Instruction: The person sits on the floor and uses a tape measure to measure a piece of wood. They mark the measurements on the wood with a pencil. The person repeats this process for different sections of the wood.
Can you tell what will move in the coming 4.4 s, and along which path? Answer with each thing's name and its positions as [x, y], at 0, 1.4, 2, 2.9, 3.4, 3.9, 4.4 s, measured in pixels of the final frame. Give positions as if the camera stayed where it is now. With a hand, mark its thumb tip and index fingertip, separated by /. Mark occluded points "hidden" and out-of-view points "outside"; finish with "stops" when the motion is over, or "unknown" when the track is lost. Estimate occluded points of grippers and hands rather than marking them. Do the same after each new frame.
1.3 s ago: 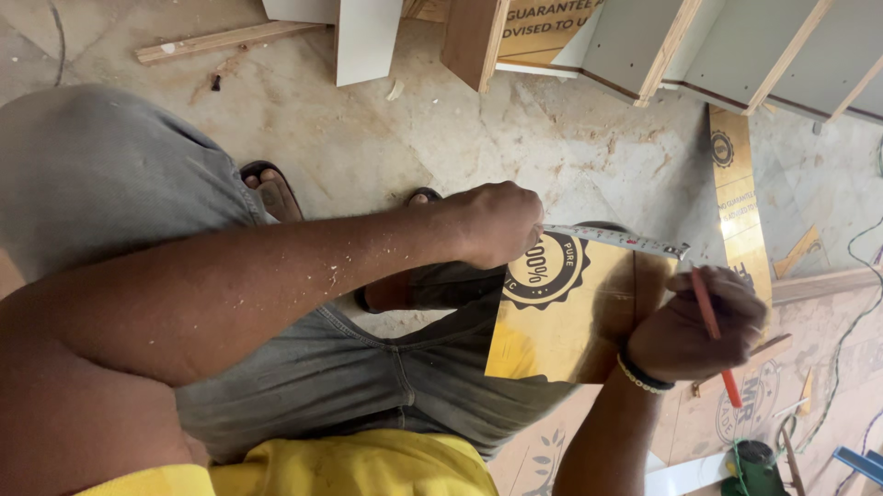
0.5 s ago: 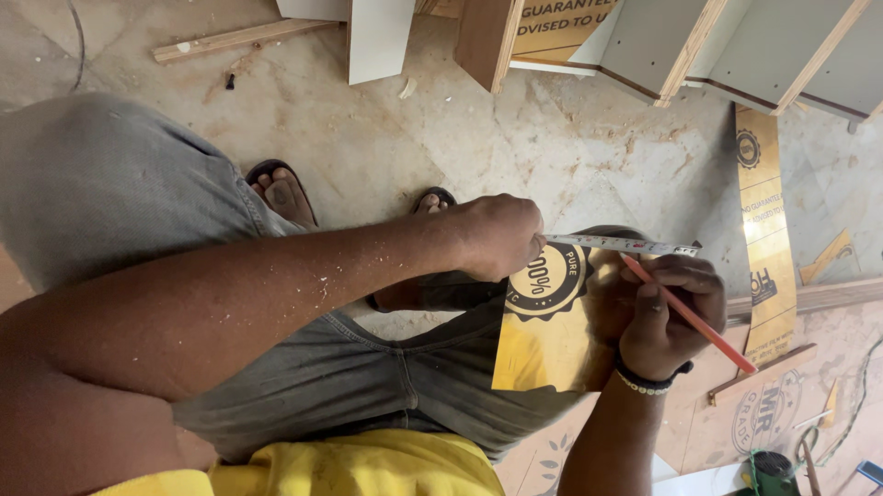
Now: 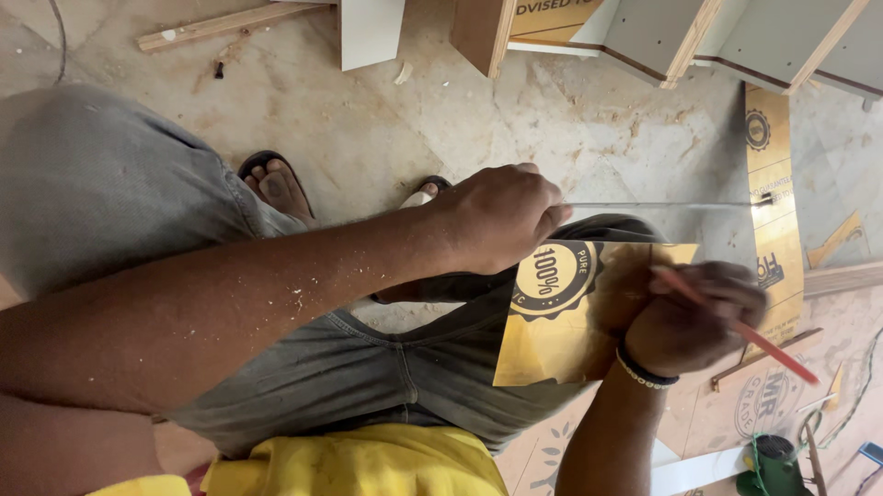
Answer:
gold laminate piece with 100% logo: [586, 311] [582, 303] [580, 307] [585, 314] [584, 325] [580, 339] [583, 342]
blue and white tape measure: [621, 205] [375, 177] [413, 169] [456, 221] [511, 220] [475, 228] [455, 318]
red-orange pencil: [734, 324] [717, 326] [719, 308] [703, 331] [697, 326] [683, 312] [709, 318]
left hand: [568, 213]/[534, 229] [579, 248]/[510, 245] [553, 244]/[496, 231] [485, 208]/[468, 215] [533, 189]/[536, 192] [521, 233]/[482, 198] [498, 317]/[472, 303]
right hand: [745, 316]/[713, 284] [750, 275]/[754, 254] [712, 255]/[700, 245] [711, 275]/[699, 265] [702, 272]/[689, 268] [682, 255]/[674, 258] [714, 261]/[697, 259]

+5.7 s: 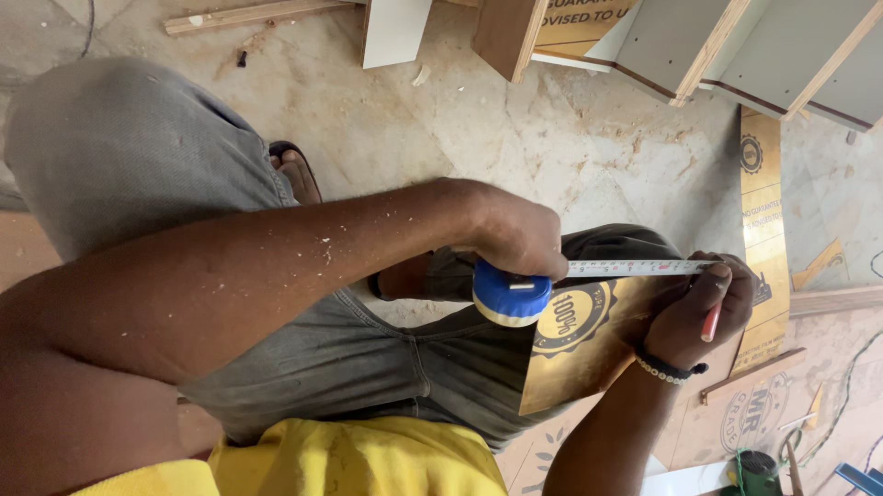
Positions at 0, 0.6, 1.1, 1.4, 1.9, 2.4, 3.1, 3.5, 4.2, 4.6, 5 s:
gold laminate piece with 100% logo: [600, 335] [596, 321] [595, 327] [599, 333] [598, 332] [598, 332] [607, 322] [600, 315] [605, 313] [608, 309] [616, 303]
blue and white tape measure: [510, 292] [503, 284] [492, 256] [509, 264] [518, 301] [504, 302] [610, 250] [505, 267] [503, 277] [510, 271] [621, 242]
red-orange pencil: [712, 318] [719, 311] [706, 308] [698, 310] [728, 314] [741, 319] [736, 342] [687, 336] [708, 336] [714, 333] [722, 340]
left hand: [553, 273]/[529, 271] [543, 268]/[518, 263] [537, 234]/[536, 233] [553, 240]/[537, 240] [561, 270]/[539, 266] [541, 276]/[527, 269] [551, 242]/[537, 241] [566, 239]/[538, 223] [570, 246]/[540, 228] [567, 233]/[535, 232] [548, 221]/[557, 212]
right hand: [726, 271]/[705, 266] [720, 267]/[701, 261] [709, 263]/[692, 267] [710, 263]/[692, 267] [750, 275]/[768, 255] [765, 282]/[769, 263] [748, 296]/[752, 287] [664, 291]/[688, 298] [691, 289]/[703, 292] [697, 286]/[699, 292] [710, 295]/[708, 300]

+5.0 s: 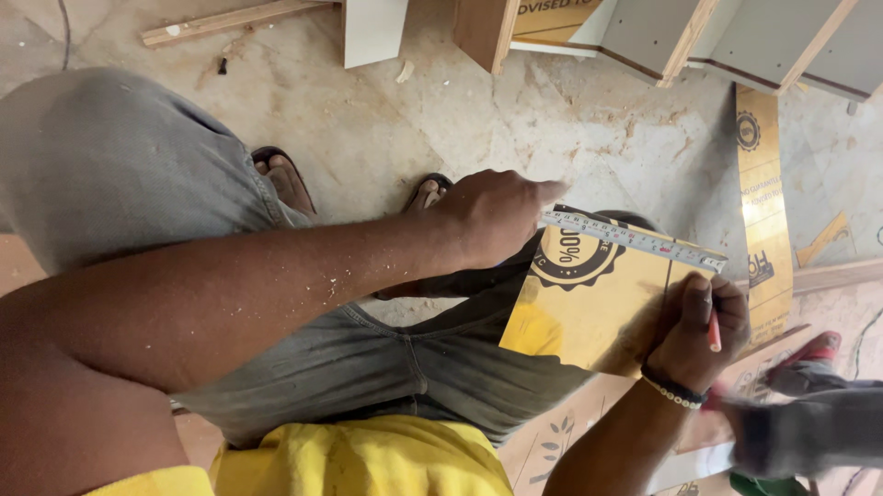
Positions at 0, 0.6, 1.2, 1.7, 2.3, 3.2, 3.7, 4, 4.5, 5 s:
blue and white tape measure: [607, 233] [621, 225] [618, 227] [502, 264] [611, 224] [500, 264] [502, 266] [500, 267] [497, 265] [495, 218]
red-orange pencil: [713, 328] [695, 318] [691, 319] [688, 317] [721, 324] [684, 286] [685, 287] [683, 282] [695, 294] [723, 312]
left hand: [533, 215]/[543, 205] [541, 210]/[553, 213] [545, 214]/[528, 222] [540, 222]/[530, 223] [538, 222]/[532, 218] [535, 223]/[529, 225] [536, 225]/[532, 226] [537, 224]/[532, 227] [537, 224]/[536, 228] [558, 180]/[551, 198]
right hand: [700, 283]/[699, 288] [691, 269]/[710, 258] [691, 267]/[711, 247] [691, 264]/[708, 249] [767, 334]/[713, 266] [644, 250]/[658, 261] [645, 248]/[654, 262] [642, 246]/[650, 256] [659, 257]/[667, 266] [698, 277]/[699, 271]

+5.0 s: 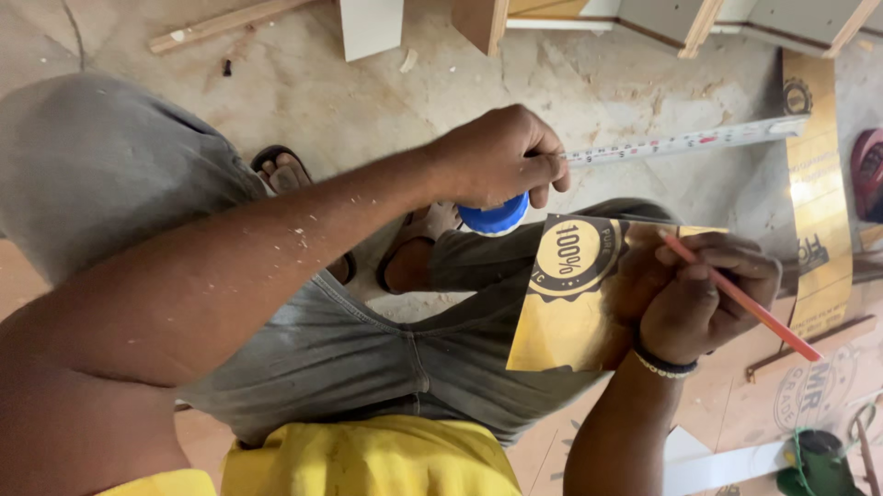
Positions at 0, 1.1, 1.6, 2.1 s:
gold laminate piece with 100% logo: [610, 293] [600, 355] [638, 341] [626, 346]
blue and white tape measure: [494, 209] [537, 280] [541, 269] [541, 277]
red-orange pencil: [740, 296] [715, 396] hidden hidden
left hand: [556, 165]/[550, 184] [596, 321]/[584, 289] [617, 280]/[612, 270] [627, 276]/[607, 282]
right hand: [711, 260]/[713, 253] [727, 359]/[736, 341] [619, 410]/[621, 402] [579, 405]/[592, 407]

